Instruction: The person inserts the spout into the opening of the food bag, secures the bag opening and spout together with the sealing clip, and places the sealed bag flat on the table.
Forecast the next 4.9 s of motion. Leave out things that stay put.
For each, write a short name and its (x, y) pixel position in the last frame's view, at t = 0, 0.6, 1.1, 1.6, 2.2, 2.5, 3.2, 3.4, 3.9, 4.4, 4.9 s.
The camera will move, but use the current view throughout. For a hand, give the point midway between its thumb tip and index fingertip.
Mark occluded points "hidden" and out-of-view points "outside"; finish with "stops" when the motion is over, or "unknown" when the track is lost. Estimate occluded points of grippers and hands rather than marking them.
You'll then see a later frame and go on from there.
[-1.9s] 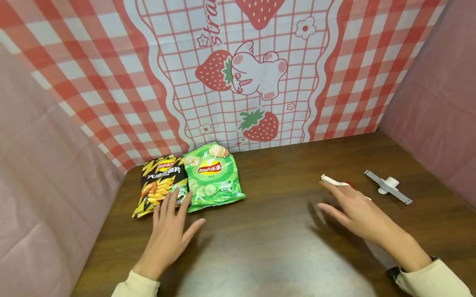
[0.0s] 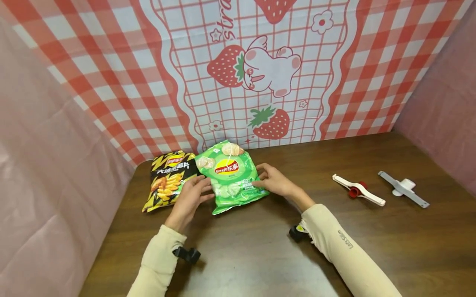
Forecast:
green Lay's chip bag: (231, 177) (232, 179) (240, 180) (250, 182) (263, 189) (268, 194) (276, 208) (276, 213) (281, 218) (281, 226) (282, 226)
left hand: (213, 176) (221, 178) (229, 177) (234, 177) (250, 184) (255, 188) (258, 191) (248, 181) (273, 165) (277, 180) (280, 179)
right hand: (258, 175) (254, 176) (262, 177) (272, 181) (287, 190) (294, 195) (309, 212) (309, 217) (316, 219) (316, 224) (328, 202)

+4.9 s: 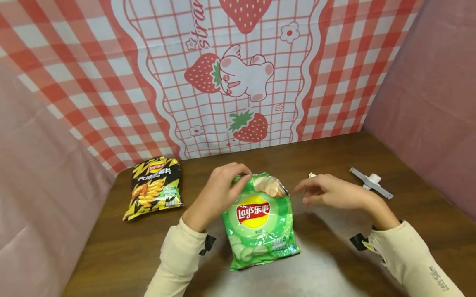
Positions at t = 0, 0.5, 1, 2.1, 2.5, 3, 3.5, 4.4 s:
white sealing clip: (312, 176) (312, 176) (330, 184) (300, 187) (293, 193) (295, 191) (290, 190) (291, 184)
red spout with cap: (331, 187) (331, 187) (329, 185) (301, 191) (292, 198) (292, 202) (290, 200) (288, 196)
left hand: (256, 178) (259, 179) (259, 179) (270, 179) (270, 188) (267, 185) (266, 184) (265, 177)
right hand: (302, 198) (334, 175) (328, 184) (301, 188) (292, 196) (288, 193) (286, 192) (286, 185)

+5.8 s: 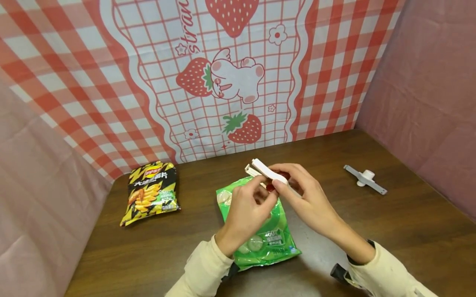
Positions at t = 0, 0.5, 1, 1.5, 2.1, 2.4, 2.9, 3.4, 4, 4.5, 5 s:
white sealing clip: (273, 176) (279, 174) (278, 174) (293, 168) (297, 179) (298, 185) (295, 193) (294, 192) hidden hidden (289, 191)
red spout with cap: (272, 186) (272, 186) (274, 187) (267, 183) (250, 196) (246, 198) (247, 199) (248, 198) (257, 185) (263, 176) (269, 172)
left hand: (280, 189) (282, 185) (281, 191) (270, 188) (253, 200) (249, 201) (250, 201) (252, 200) (260, 189) (249, 179) (243, 181)
right hand: (276, 176) (278, 174) (284, 178) (299, 168) (302, 177) (301, 183) (302, 192) (299, 190) (267, 179) (269, 173) (277, 168)

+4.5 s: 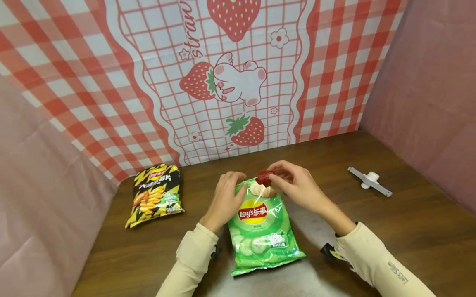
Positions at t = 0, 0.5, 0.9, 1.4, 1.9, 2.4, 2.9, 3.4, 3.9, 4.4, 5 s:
green Lay's chip bag: (260, 226) (259, 228) (255, 220) (247, 210) (244, 206) (243, 206) (239, 208) (238, 209) (236, 213) (235, 220) (235, 218)
red spout with cap: (266, 178) (271, 174) (274, 169) (277, 173) (273, 179) (266, 180) (264, 184) (265, 186) (263, 193) (263, 196) (261, 193)
left hand: (252, 181) (246, 183) (245, 176) (239, 172) (238, 172) (238, 172) (237, 172) (235, 171) (250, 185) (256, 193) (251, 187)
right hand: (272, 175) (279, 170) (283, 165) (286, 164) (282, 172) (273, 179) (268, 186) (268, 187) (266, 192) (266, 196) (261, 198)

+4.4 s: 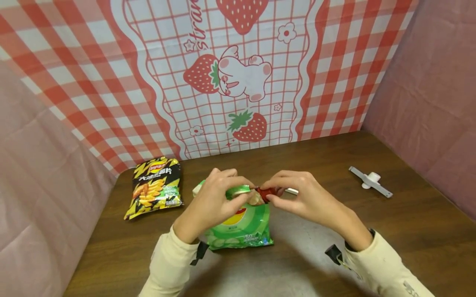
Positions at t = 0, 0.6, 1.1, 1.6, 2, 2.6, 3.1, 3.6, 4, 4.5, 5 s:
green Lay's chip bag: (237, 216) (237, 215) (237, 218) (238, 220) (236, 218) (233, 216) (231, 216) (229, 216) stops
white sealing clip: (292, 191) (292, 191) (292, 191) (292, 191) (292, 191) (292, 191) (303, 192) (302, 191) (296, 180) (286, 182) (272, 177)
red spout with cap: (266, 194) (264, 190) (265, 191) (266, 192) (261, 191) (257, 186) (256, 185) (254, 185) (254, 186) (253, 185) (250, 181)
left hand: (259, 190) (254, 183) (254, 188) (255, 187) (253, 185) (248, 181) (247, 181) (246, 180) (246, 181) (245, 180) (241, 177)
right hand: (268, 194) (264, 195) (263, 197) (265, 198) (263, 193) (298, 183) (306, 195) (311, 198) (303, 187) (296, 190) (284, 187)

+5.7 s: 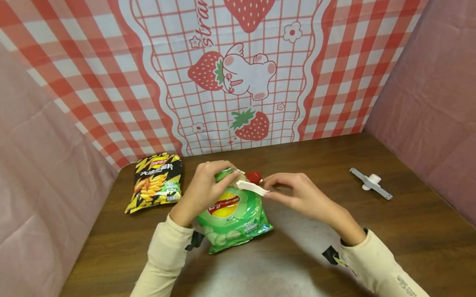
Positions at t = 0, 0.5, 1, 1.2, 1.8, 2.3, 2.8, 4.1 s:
white sealing clip: (257, 188) (249, 183) (251, 179) (252, 178) (257, 178) (254, 187) (256, 185) (252, 183)
red spout with cap: (254, 177) (255, 177) (255, 177) (255, 176) (257, 178) (258, 186) stops
left hand: (244, 173) (245, 173) (245, 172) (244, 171) (247, 172) (250, 181) (253, 169) (246, 172)
right hand: (269, 194) (265, 189) (264, 180) (265, 177) (262, 181) (259, 188) stops

